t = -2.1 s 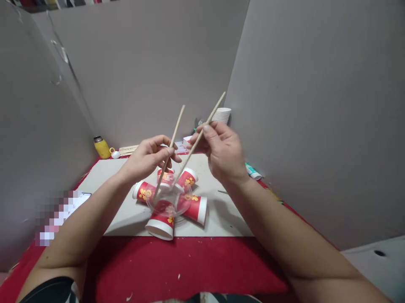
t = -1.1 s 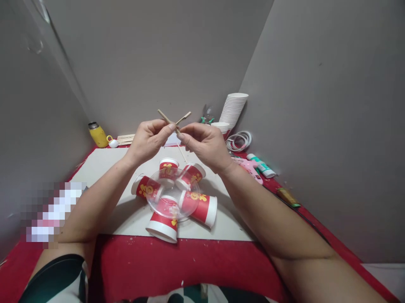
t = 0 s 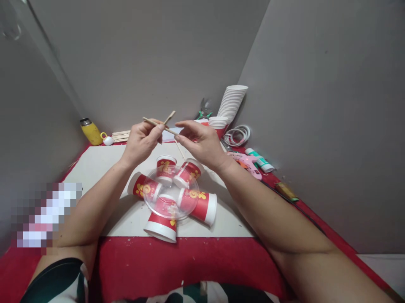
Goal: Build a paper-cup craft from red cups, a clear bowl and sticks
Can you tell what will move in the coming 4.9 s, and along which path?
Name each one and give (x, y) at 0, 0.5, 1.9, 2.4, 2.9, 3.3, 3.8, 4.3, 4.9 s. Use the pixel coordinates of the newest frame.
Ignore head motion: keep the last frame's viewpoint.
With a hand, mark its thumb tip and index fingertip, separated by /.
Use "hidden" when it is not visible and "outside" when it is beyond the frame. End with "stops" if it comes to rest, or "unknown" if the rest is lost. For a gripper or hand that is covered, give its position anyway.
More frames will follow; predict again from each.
wooden stick: (159, 132) (144, 140) (162, 138) (163, 137) (165, 139) stops
wooden stick: (168, 130) (160, 132) (170, 139) (170, 136) (169, 139) stops
left hand: (168, 124)/(165, 133) (154, 124)/(153, 127) (170, 130)/(171, 131) (170, 129)/(173, 131) (175, 134)/(176, 133) (176, 135)/(177, 135) (174, 136)/(172, 135) (173, 141)/(173, 136) (172, 140)/(172, 140)
right hand: (176, 137)/(173, 128) (183, 135)/(179, 130) (178, 151)/(178, 155) stops

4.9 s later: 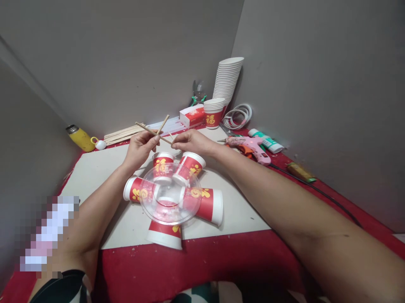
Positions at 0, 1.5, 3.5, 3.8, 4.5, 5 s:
wooden stick: (156, 139) (154, 138) (140, 158) (142, 153) (140, 152) (143, 154)
wooden stick: (158, 136) (157, 135) (156, 148) (154, 145) (152, 143) (154, 146)
left hand: (162, 136)/(162, 136) (160, 136)/(156, 137) (148, 144)/(144, 147) stops

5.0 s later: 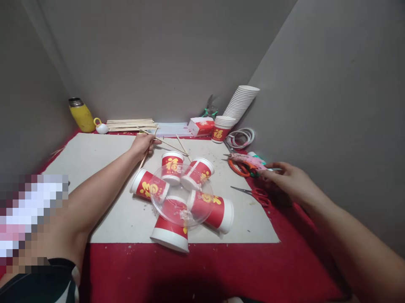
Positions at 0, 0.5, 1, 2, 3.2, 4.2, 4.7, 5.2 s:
wooden stick: (149, 147) (148, 149) (149, 147) (153, 142) (162, 131) (172, 135) stops
wooden stick: (163, 142) (164, 143) (164, 142) (169, 138) (177, 129) (183, 133) stops
pink hot glue gun: (249, 162) (369, 122) (262, 94) (235, 124) (221, 137) (211, 144) (207, 145) (205, 145)
left hand: (156, 138)/(155, 138) (157, 138)/(154, 138) (154, 136)/(154, 136) (159, 131)/(160, 131) (169, 126)/(165, 122) (181, 130)/(177, 127) (182, 132)/(178, 129) (183, 133)/(178, 129)
right hand: (257, 171)/(262, 169) (303, 135)/(303, 136) (255, 98)/(252, 105) (225, 124)/(220, 129) (209, 146)/(213, 148) (202, 150)/(200, 141) (202, 151)/(201, 148) (199, 151)/(199, 146)

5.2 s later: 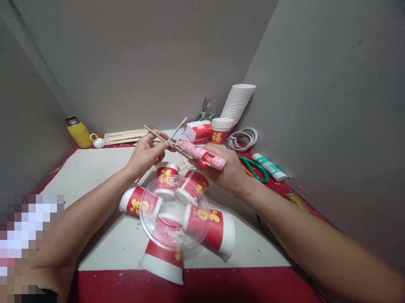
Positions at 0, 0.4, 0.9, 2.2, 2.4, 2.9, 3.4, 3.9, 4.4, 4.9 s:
wooden stick: (163, 148) (163, 148) (164, 149) (154, 145) (150, 142) (151, 142) (150, 141) (146, 156) (153, 162) (151, 151)
wooden stick: (173, 146) (173, 145) (174, 146) (173, 144) (166, 138) (167, 140) (164, 138) (166, 136) (171, 136) (170, 143)
pink hot glue gun: (199, 153) (199, 154) (199, 154) (226, 139) (222, 143) (206, 152) (204, 157) (216, 151) (215, 148) (211, 153)
left hand: (171, 144)/(167, 140) (171, 144)/(167, 140) (172, 143)/(167, 140) (164, 135)/(158, 132) (159, 130)/(151, 129) (159, 128)/(153, 131) (157, 128)/(152, 128) (157, 147)/(156, 131) (158, 159)/(158, 152) (159, 147)/(157, 140)
right hand: (189, 161)/(190, 156) (191, 161)/(193, 158) (190, 161)/(195, 159) (204, 147)/(204, 133) (199, 154)/(199, 147) (192, 160)/(195, 154) (190, 164)/(192, 159) (196, 155)/(198, 154) (199, 155)/(202, 154) (195, 158)/(197, 154)

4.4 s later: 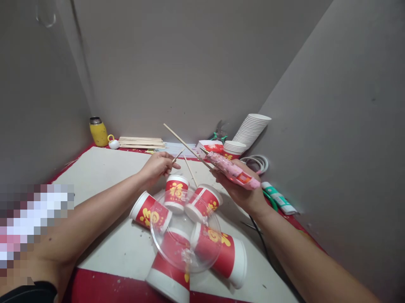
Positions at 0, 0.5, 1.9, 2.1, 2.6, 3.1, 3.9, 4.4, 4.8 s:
wooden stick: (166, 171) (167, 160) (170, 159) (168, 158) (165, 156) (161, 153) (172, 151) stops
wooden stick: (189, 149) (186, 156) (184, 157) (184, 157) (181, 154) (179, 149) (186, 152) stops
pink hot glue gun: (231, 169) (226, 173) (219, 171) (220, 170) (226, 166) (241, 158) (230, 163) stops
left hand: (171, 169)/(173, 162) (175, 158)/(174, 150) (178, 149)/(176, 158) (179, 148)/(176, 157) (176, 144)/(174, 150) (172, 140)/(170, 143) (181, 142)/(180, 144) (183, 140)/(178, 143) (181, 138)/(177, 142)
right hand: (214, 173)/(217, 172) (209, 175)/(211, 171) (207, 176)/(205, 169) (208, 176)/(207, 169) (215, 170)/(217, 169) (224, 161)/(227, 162) (214, 168)/(213, 162) unknown

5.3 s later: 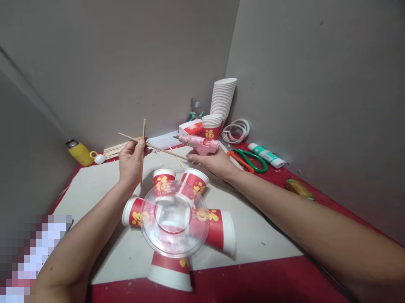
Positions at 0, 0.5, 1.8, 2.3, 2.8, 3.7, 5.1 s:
wooden stick: (142, 152) (147, 152) (156, 154) (152, 152) (150, 149) (141, 145) (148, 143)
wooden stick: (156, 148) (157, 148) (165, 150) (162, 147) (159, 145) (150, 139) (157, 139)
pink hot glue gun: (199, 144) (196, 149) (203, 143) (204, 143) (204, 142) (194, 163) (180, 168)
left hand: (146, 139)/(146, 144) (152, 139)/(152, 143) (165, 147)/(163, 144) (161, 145)/(160, 145) (158, 143)/(156, 143) (147, 135)/(145, 135) (158, 139)/(158, 131)
right hand: (187, 157)/(182, 146) (186, 160)/(179, 144) (191, 154)/(193, 154) (192, 153)/(193, 154) (196, 153)/(197, 151) (198, 165)/(199, 154) (163, 146)/(161, 153)

